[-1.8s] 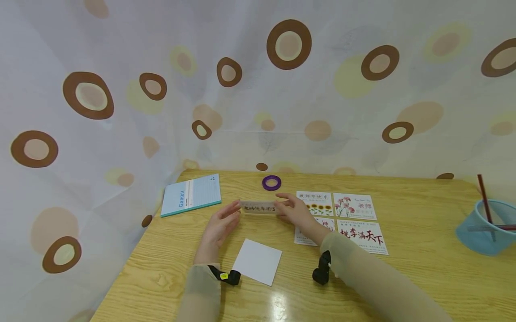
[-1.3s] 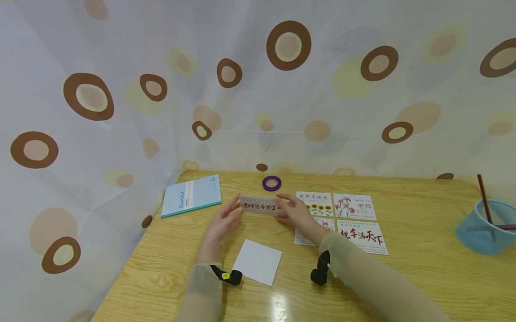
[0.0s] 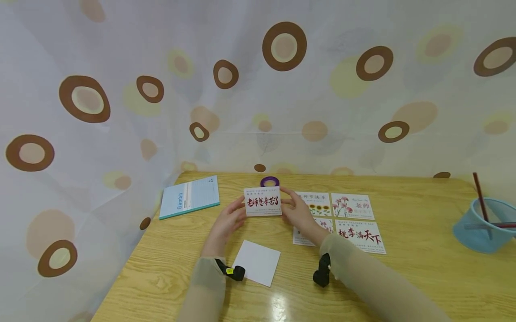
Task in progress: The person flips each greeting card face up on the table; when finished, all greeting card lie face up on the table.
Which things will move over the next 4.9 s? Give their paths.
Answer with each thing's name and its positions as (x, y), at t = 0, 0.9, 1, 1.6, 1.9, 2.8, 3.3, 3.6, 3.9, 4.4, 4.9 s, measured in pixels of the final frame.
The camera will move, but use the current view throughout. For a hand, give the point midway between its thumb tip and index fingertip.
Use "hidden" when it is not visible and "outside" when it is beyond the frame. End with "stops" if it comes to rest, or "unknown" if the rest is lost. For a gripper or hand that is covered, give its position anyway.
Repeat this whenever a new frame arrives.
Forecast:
white greeting card with red calligraphy: (263, 201) (270, 201) (271, 201) stops
left hand: (251, 200) (257, 199) (258, 199) (260, 198) (261, 198) (261, 199) (262, 199) (263, 198) (262, 199) (254, 202) (249, 208)
right hand: (286, 194) (294, 196) (294, 196) (293, 200) (293, 202) (292, 204) (292, 205) (292, 204) (292, 204) (291, 206) (288, 219)

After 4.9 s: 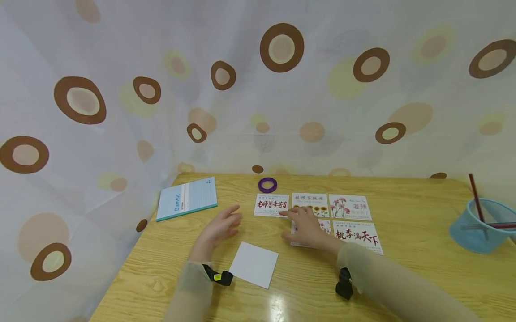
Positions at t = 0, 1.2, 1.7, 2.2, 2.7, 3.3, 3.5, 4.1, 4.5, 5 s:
white greeting card with red calligraphy: (254, 264) (254, 264) (254, 264) (255, 266) (255, 263) (258, 256) (258, 253) (260, 242) (262, 234) (266, 228)
left hand: (247, 209) (238, 222) (237, 224) (241, 227) (242, 228) (244, 224) (244, 223) (247, 220) stops
right hand: (286, 221) (274, 255) (270, 262) (268, 264) (270, 263) (274, 257) (274, 254) (277, 240) (280, 228) (288, 221)

